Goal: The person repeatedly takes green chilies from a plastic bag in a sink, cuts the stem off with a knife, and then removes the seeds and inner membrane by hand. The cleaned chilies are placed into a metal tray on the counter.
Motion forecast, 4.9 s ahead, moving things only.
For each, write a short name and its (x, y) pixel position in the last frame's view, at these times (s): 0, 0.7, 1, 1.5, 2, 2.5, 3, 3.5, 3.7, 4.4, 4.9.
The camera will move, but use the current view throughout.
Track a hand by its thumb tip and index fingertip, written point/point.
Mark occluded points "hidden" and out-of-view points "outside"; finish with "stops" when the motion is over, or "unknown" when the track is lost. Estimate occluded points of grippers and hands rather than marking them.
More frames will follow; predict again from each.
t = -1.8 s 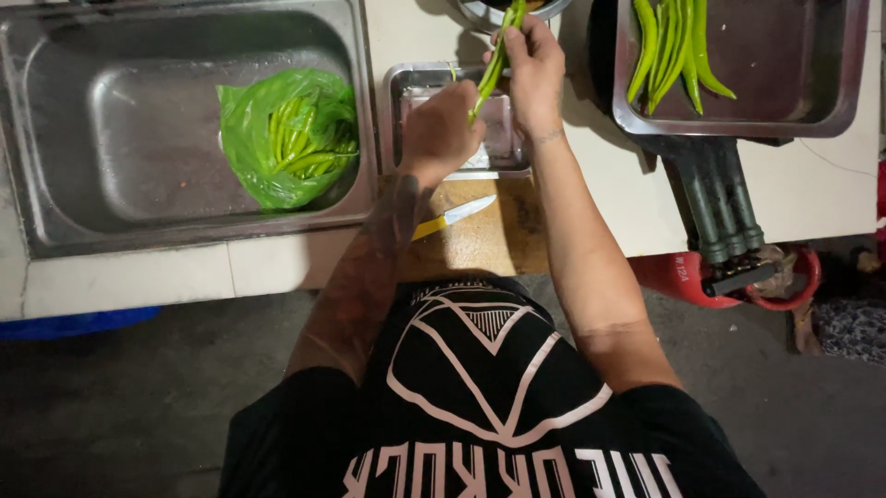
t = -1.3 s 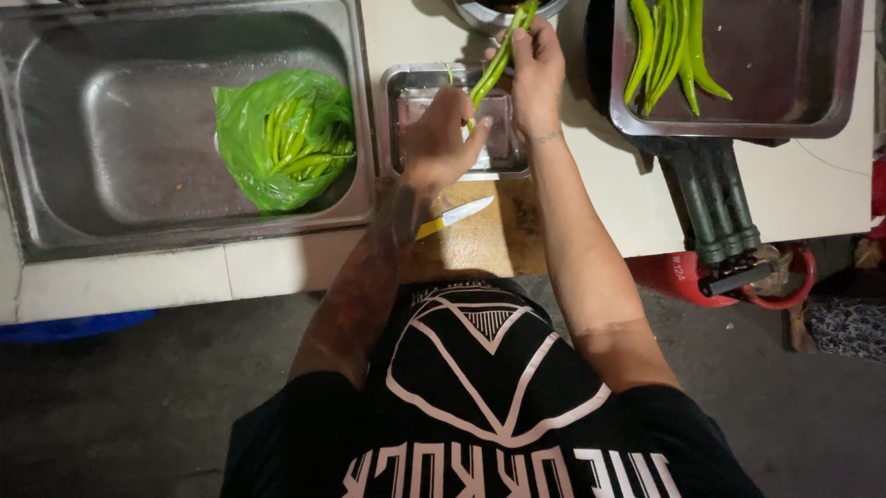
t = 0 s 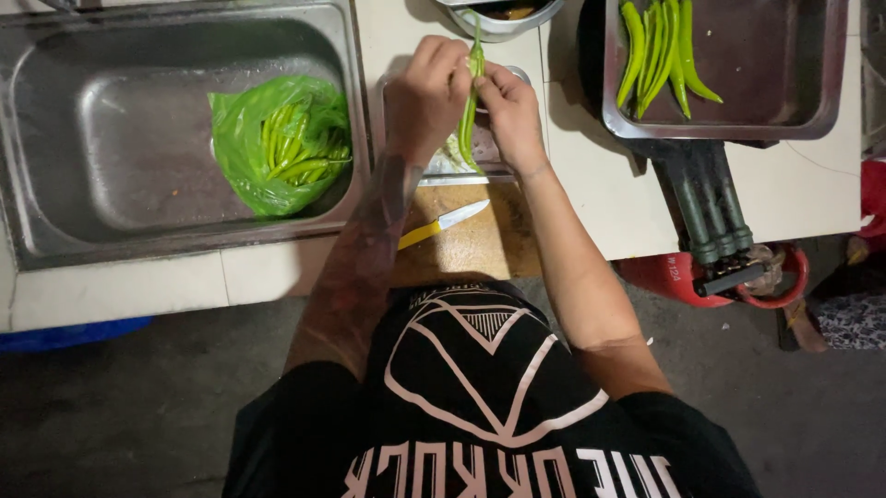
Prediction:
long green chili: (471, 105) (484, 73) (486, 73) (515, 64) (499, 80) (524, 64) (487, 78) (496, 95) (623, 66) (695, 24) (688, 45)
left hand: (458, 59)/(463, 55) (457, 94)/(463, 108) (461, 91)/(465, 112) (456, 101)/(454, 103) (459, 108)/(468, 99) (443, 98)/(418, 68) (461, 123)/(431, 70) (467, 133)/(463, 101) (470, 141)/(461, 121) (300, 157)/(300, 152) (295, 147)/(287, 141)
right hand: (478, 80)/(467, 63) (490, 62)/(488, 61) (503, 58)/(502, 50) (529, 60)/(530, 48) (514, 69)/(518, 66) (527, 64)/(528, 49) (500, 84)/(498, 70) (516, 84)/(515, 80) (650, 41)/(653, 35) (664, 10)/outside (433, 125)/(431, 118)

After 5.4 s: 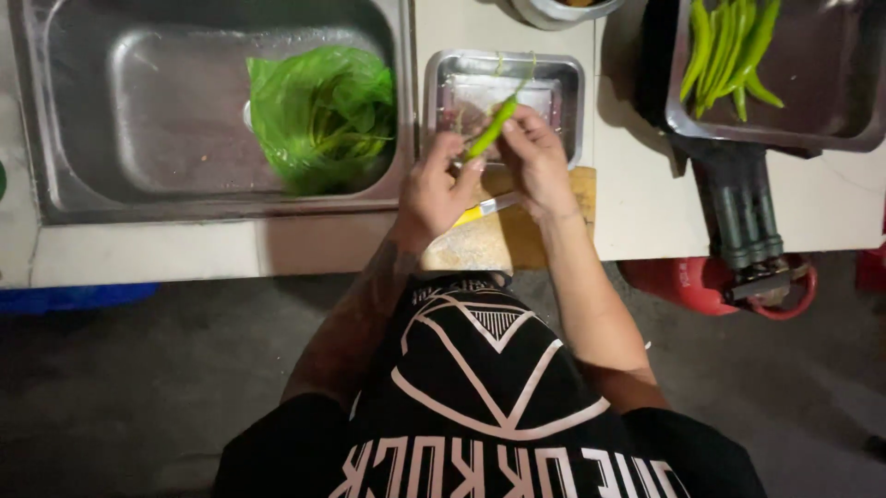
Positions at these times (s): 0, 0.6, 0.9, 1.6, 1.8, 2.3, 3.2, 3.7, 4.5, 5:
long green chili: (491, 130) (574, 143) (573, 150) (556, 164) (555, 165) (555, 162) (559, 163) (564, 172) (586, 134) (590, 128)
yellow-handled knife: (480, 210) (463, 206) (467, 174) (570, 137) (570, 135) (569, 134) (560, 136) (564, 136) (561, 152) (573, 141)
left hand: (477, 163)/(464, 151) (455, 226)/(448, 213) (468, 185)/(467, 170) (546, 133)/(565, 132) (544, 132)/(565, 132) (550, 134)/(559, 135) (538, 129)/(551, 134) (544, 127)/(555, 134) (529, 188)/(568, 141) (543, 182)/(575, 138)
right hand: (505, 123)/(496, 109) (595, 129)/(583, 113) (591, 134)/(577, 112) (570, 143)/(556, 126) (567, 143)/(555, 126) (566, 144)/(556, 126) (567, 141)/(557, 119) (574, 148)/(557, 130) (615, 116)/(607, 93) (618, 109)/(609, 88)

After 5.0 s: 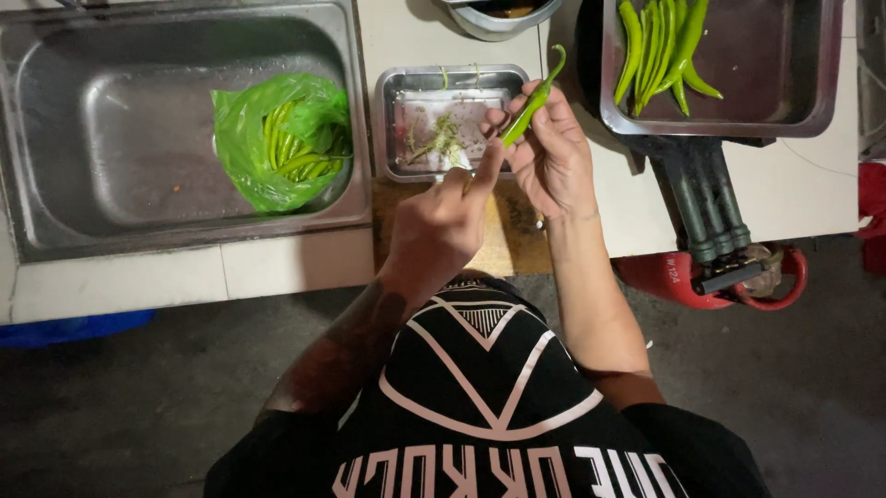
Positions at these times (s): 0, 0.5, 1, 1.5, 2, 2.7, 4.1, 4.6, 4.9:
long green chili: (514, 133) (512, 131) (510, 131) (508, 130) (515, 130) (517, 127) (520, 124) (541, 111) (519, 130)
yellow-handled knife: (496, 147) (495, 143) hidden hidden hidden (475, 188) hidden (457, 218) (449, 211)
left hand: (475, 188)/(494, 144) (478, 188)/(495, 143) (481, 191)/(500, 144) (476, 193)/(494, 147) (468, 201)/(489, 157) (466, 214)/(484, 167) (461, 225)/(476, 183) (445, 236)/(462, 210) (449, 212)/(448, 199)
right hand: (537, 112)/(526, 92) (534, 110)/(523, 89) (534, 109)/(526, 85) (535, 106)/(528, 81) (536, 103)/(530, 78) (536, 100)/(534, 74) (527, 94)/(537, 72) (561, 76)/(563, 50) (518, 106)/(522, 73)

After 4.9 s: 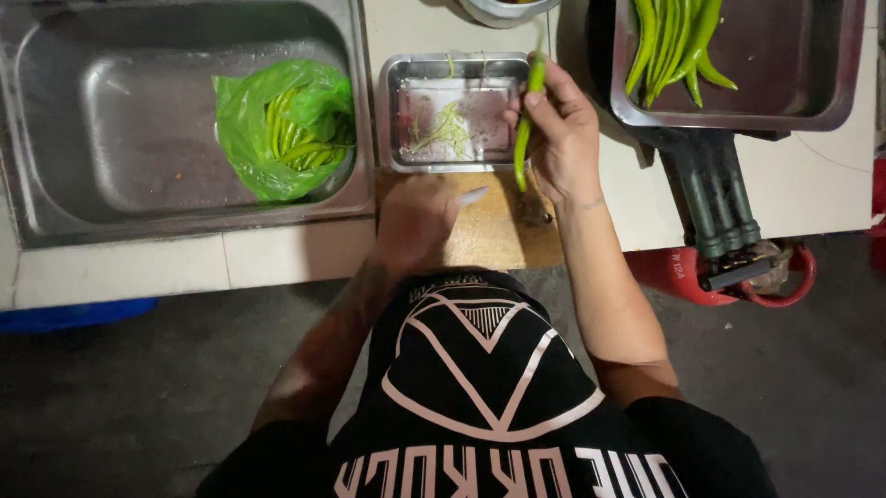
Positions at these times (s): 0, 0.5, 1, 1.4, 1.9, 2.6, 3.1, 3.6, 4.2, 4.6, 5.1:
long green chili: (527, 120) (499, 110) (494, 99) (488, 89) (489, 93) (479, 100) (495, 100) (480, 102) (479, 88) (486, 83) (482, 93)
left hand: (453, 203)/(453, 190) (495, 100)/(485, 105) (488, 87)/(482, 88) (487, 75)/(480, 65) (479, 62)/(489, 54) (484, 65)/(493, 55) (497, 66)/(507, 46) (473, 69)/(487, 58) (474, 52)/(491, 53) (478, 58)/(483, 24) (474, 57)/(488, 35)
right hand: (527, 96)/(531, 61) (500, 108)/(504, 92) (505, 93)/(496, 72) (495, 82)/(487, 76) (498, 80)/(488, 66) (500, 76)/(489, 73) (514, 74)/(502, 67) (493, 83)/(488, 62) (494, 77)/(487, 65) (494, 71)/(493, 59) (500, 74)/(494, 62)

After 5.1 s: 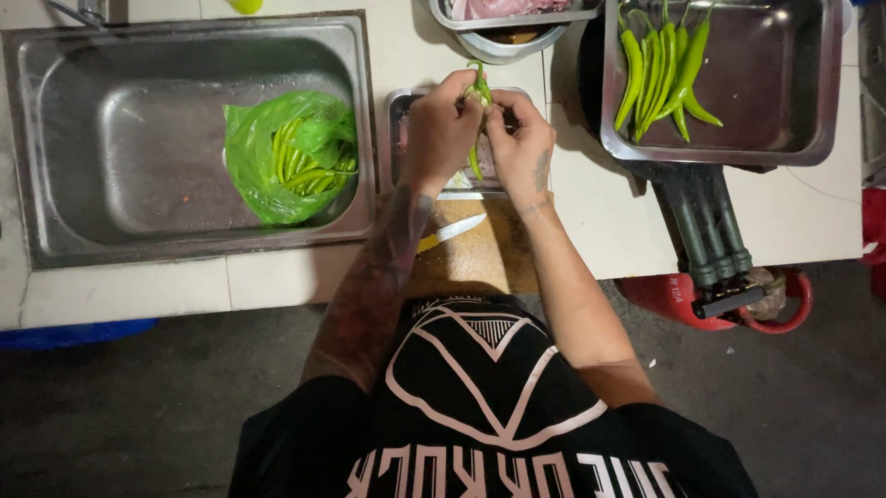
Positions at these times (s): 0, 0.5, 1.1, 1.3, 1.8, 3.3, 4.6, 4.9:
long green chili: (476, 127) (485, 120) (482, 107) (480, 101) (471, 93) (484, 84) (483, 74) (481, 78)
left hand: (468, 95)/(482, 74) (481, 98)/(485, 82) (489, 115)/(479, 85) (483, 108)/(478, 79) (477, 96)/(472, 85) (487, 87)/(477, 72) (479, 84)/(477, 103) (470, 86)/(476, 98)
right hand: (493, 110)/(487, 99) (491, 96)/(489, 77) (487, 76)/(482, 65) (487, 71)/(482, 60) (477, 68)/(476, 61) (492, 64)/(490, 57) (491, 62)/(500, 64) (489, 64)/(496, 68)

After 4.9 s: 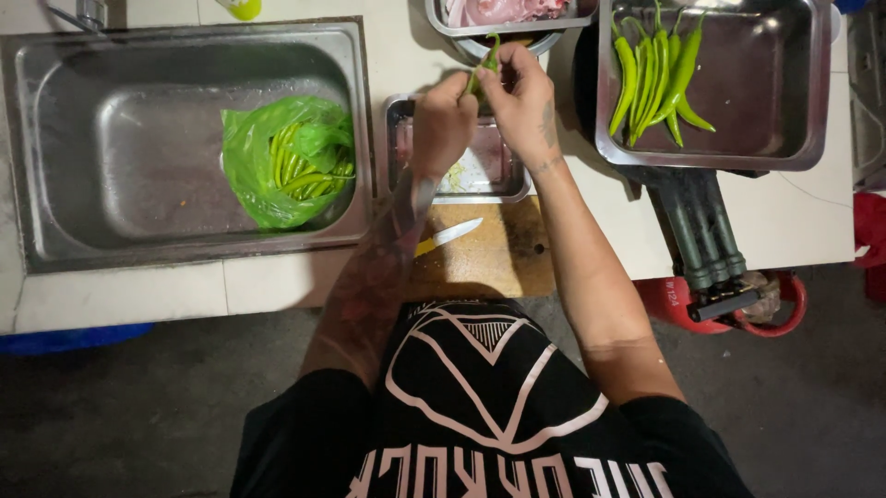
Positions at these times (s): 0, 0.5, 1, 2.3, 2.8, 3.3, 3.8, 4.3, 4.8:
long green chili: (476, 83) (479, 82) (476, 89) (486, 91) (487, 88) (493, 83) (501, 91) (498, 98) (509, 114)
left hand: (466, 92)/(471, 103) (471, 89)/(471, 110) (468, 105)/(468, 119) (468, 116)/(475, 125) (463, 112)/(470, 112) (475, 97)/(476, 90) (440, 136)/(422, 154) (484, 124)/(484, 124) (503, 85)/(506, 61)
right hand: (484, 70)/(491, 73) (490, 65)/(496, 66) (487, 65)/(495, 70) (507, 56)/(514, 54) (505, 54)/(513, 54) (504, 59)/(512, 62) (530, 53)/(543, 60) (497, 99)/(492, 79) (508, 108)/(506, 86)

